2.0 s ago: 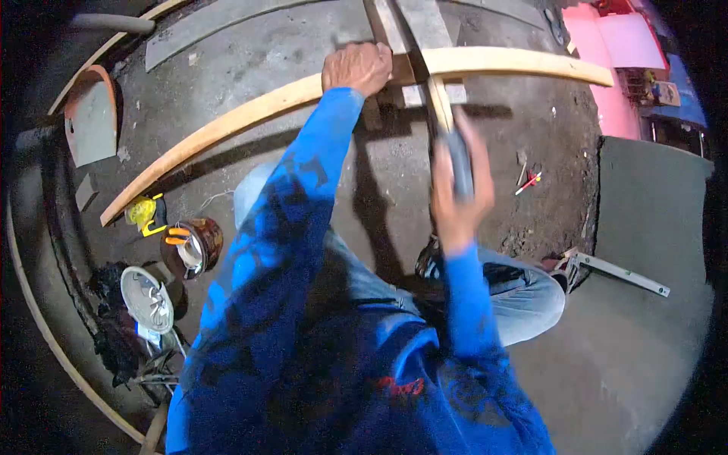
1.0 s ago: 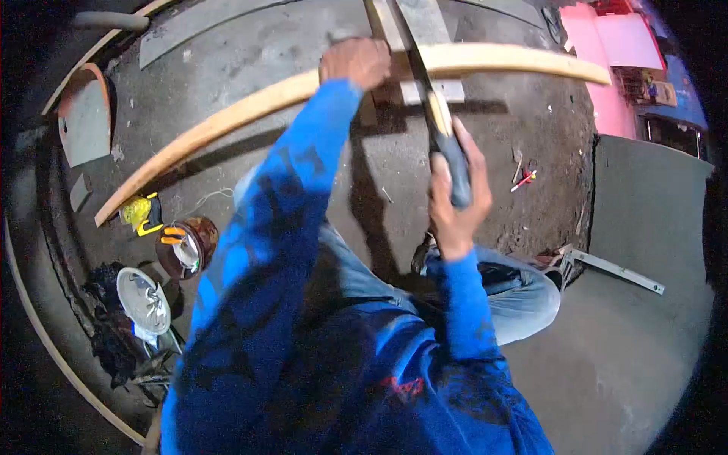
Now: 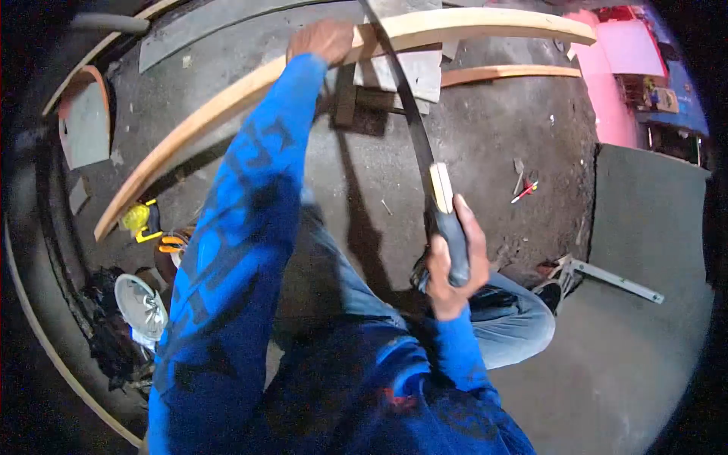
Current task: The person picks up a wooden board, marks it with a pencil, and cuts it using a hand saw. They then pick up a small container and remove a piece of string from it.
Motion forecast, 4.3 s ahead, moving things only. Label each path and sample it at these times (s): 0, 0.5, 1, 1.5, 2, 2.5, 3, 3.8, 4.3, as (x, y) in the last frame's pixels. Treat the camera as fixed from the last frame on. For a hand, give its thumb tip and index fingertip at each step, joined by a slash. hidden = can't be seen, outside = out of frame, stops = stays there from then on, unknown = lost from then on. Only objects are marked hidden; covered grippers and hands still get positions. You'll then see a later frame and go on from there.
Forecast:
hand saw: (423, 154) (379, 59) (375, 51) (377, 62) (370, 45) (372, 36) (364, 32) (432, 178) (434, 181)
long wooden board with saw cuts: (278, 71) (285, 95) (281, 87) (279, 84) (282, 88) (282, 87) (282, 86) stops
left hand: (351, 24)/(338, 34) (353, 47)/(339, 62) (347, 35)/(332, 51) (343, 37)/(334, 48) (350, 42)/(335, 53) (342, 41)/(337, 50) (346, 41)/(336, 53) (343, 35)/(333, 44) (347, 36)/(335, 39)
right hand: (433, 240)/(458, 204) (393, 123)/(417, 86) (394, 115)/(417, 78) (393, 131)/(415, 91) (392, 111)/(411, 76) (394, 93)/(412, 62) (388, 94)/(405, 61) (466, 297)/(487, 263) (461, 304)/(485, 268)

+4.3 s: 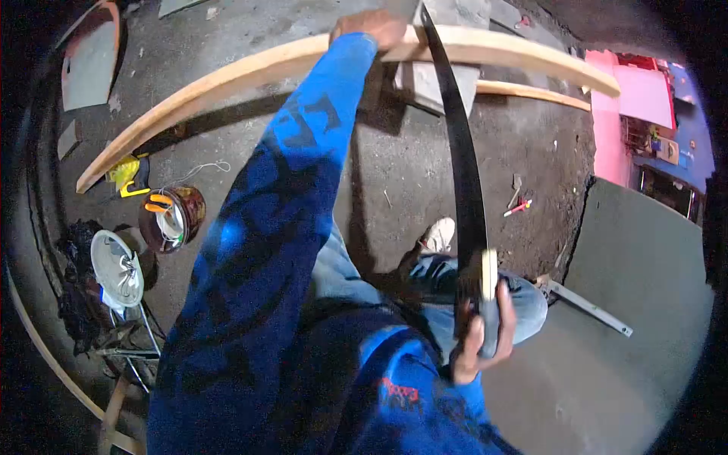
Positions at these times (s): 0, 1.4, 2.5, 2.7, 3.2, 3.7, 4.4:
hand saw: (468, 182) (465, 169) (621, 164) (602, 180) (480, 163) (461, 195) (457, 149)
long wooden board with saw cuts: (322, 50) (321, 50) (321, 69) (326, 74) (319, 55) (318, 48) (317, 49)
left hand: (400, 22)/(383, 22) (400, 21)/(386, 26) (397, 48)/(388, 50) (401, 62)/(391, 56) (396, 25)/(379, 36) (394, 18)/(377, 25) (395, 24)/(379, 27)
right hand: (477, 303)/(501, 272) (477, 274)/(500, 244) (600, 294)/(624, 247) (588, 319)/(608, 274) (491, 273)/(516, 240) (464, 328)/(493, 298) (470, 255)/(499, 226)

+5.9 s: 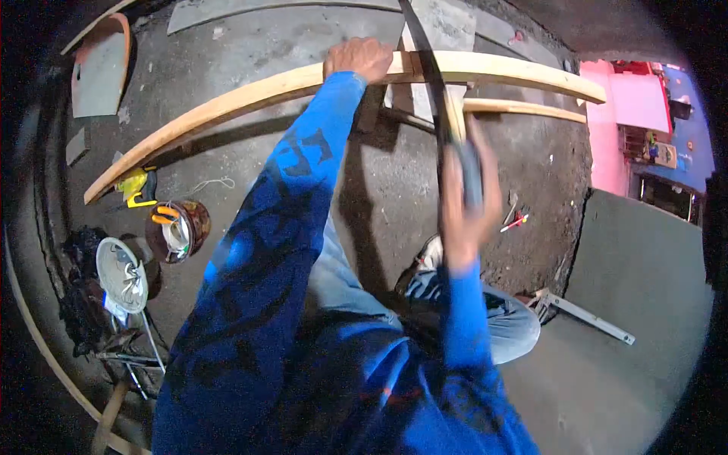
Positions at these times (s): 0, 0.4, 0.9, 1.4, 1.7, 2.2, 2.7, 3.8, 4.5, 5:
hand saw: (444, 111) (439, 88) (482, 168) (462, 198) (470, 213) (462, 217) (458, 222) (465, 188) (569, 196) (451, 196)
right hand: (452, 164)/(477, 137) (450, 142)/(472, 117) (505, 280)/(528, 249) (471, 328)/(498, 301) (478, 355)/(508, 326) (464, 361)/(495, 335) (462, 360)/(491, 334) (472, 289)/(498, 263) (529, 276)/(560, 271) (412, 233)/(422, 212)

